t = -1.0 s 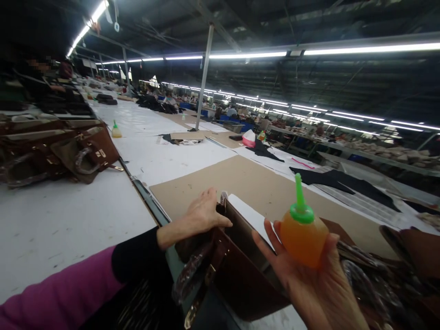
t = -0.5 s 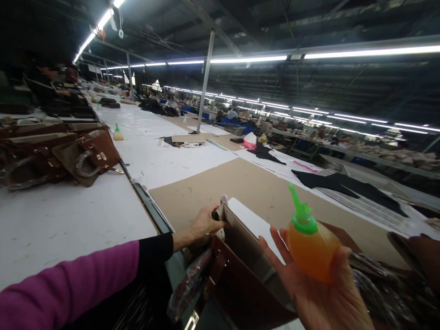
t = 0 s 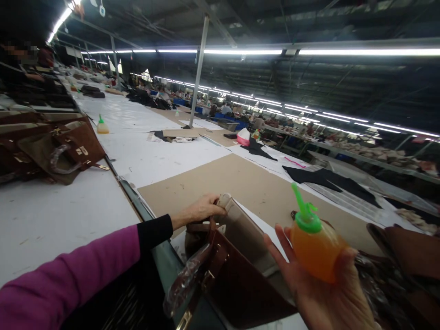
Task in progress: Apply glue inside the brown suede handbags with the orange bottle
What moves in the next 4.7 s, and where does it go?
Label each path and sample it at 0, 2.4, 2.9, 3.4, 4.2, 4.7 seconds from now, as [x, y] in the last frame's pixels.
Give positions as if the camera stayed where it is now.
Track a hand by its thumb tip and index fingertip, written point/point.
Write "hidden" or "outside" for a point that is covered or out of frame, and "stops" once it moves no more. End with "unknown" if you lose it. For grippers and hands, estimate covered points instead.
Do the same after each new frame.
orange glue bottle with green nozzle: [316, 247] [305, 282] [299, 306] outside outside [290, 295]
brown suede handbag: [235, 268] hidden hidden [200, 278] [205, 270] [216, 214]
right hand: [354, 242]/[315, 223] [305, 286]/[314, 266] [297, 318]/[306, 287] outside/[297, 311] outside/[289, 325] [294, 294]/[294, 279]

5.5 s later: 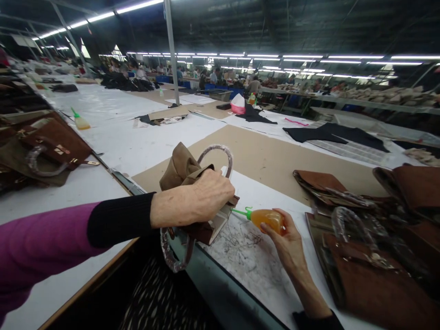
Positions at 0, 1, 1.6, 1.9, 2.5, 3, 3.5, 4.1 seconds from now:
orange glue bottle with green nozzle: [266, 220] [265, 231] [261, 240] [261, 247] [261, 267] [260, 265] [262, 265] [259, 250]
brown suede handbag: [196, 197] [191, 205] [193, 204] [192, 205] [190, 208] [190, 208] [190, 209] [189, 204]
left hand: [213, 198]/[218, 200] [205, 209]/[211, 211] [201, 213]/[211, 211] [202, 216]/[209, 212] [205, 216]/[210, 213] [207, 220]/[208, 213] [208, 218]/[209, 213] [207, 213]/[208, 209]
right hand: [264, 222]/[272, 211] [265, 228]/[269, 222] [262, 237]/[263, 229] [261, 243]/[261, 234] [263, 261]/[261, 249] [262, 259]/[258, 250] [264, 259]/[260, 250] [258, 251]/[268, 238]

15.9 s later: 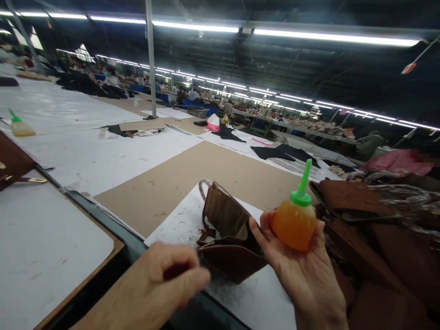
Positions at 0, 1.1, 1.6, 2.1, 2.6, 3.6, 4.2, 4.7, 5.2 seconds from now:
orange glue bottle with green nozzle: [295, 221] [284, 214] [288, 214] [280, 216] [284, 216] [305, 249] [280, 232] stops
brown suede handbag: [230, 237] [216, 236] [223, 234] [226, 233] [230, 230] [195, 249] [193, 254] stops
left hand: [211, 280]/[193, 300] [154, 210]/[154, 213] [214, 225]/[212, 221] [223, 200]/[218, 197] [221, 196]/[222, 199] [217, 205]/[218, 207] [214, 208]/[215, 210] stops
right hand: [316, 216]/[292, 209] [306, 204]/[282, 200] [309, 205]/[285, 202] [304, 205]/[280, 204] [307, 203]/[283, 203] [303, 251]/[310, 234] [278, 235]/[289, 221] [274, 230]/[283, 217] [274, 231]/[283, 218]

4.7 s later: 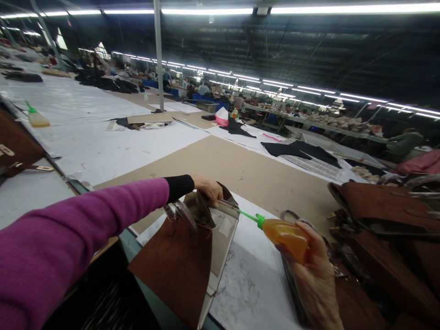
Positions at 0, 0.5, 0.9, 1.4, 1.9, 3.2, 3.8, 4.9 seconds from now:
orange glue bottle with green nozzle: [286, 238] [287, 240] [286, 245] [283, 245] [281, 261] [283, 318] [264, 261] [251, 261]
brown suede handbag: [188, 257] [188, 258] [187, 258] [187, 258] [187, 255] [193, 244] [183, 219] [174, 235]
left hand: [214, 207]/[215, 209] [214, 207]/[215, 210] [214, 208]/[215, 210] [214, 209]/[216, 211] [215, 209]/[216, 212] [215, 197]/[219, 201] [178, 217]/[203, 209] [150, 261]/[188, 243]
right hand: [282, 241]/[295, 225] [282, 242]/[295, 226] [282, 250]/[294, 232] [282, 249]/[291, 231] [280, 265]/[288, 245] [286, 313]/[282, 289] [266, 258]/[269, 247] [250, 257]/[256, 249]

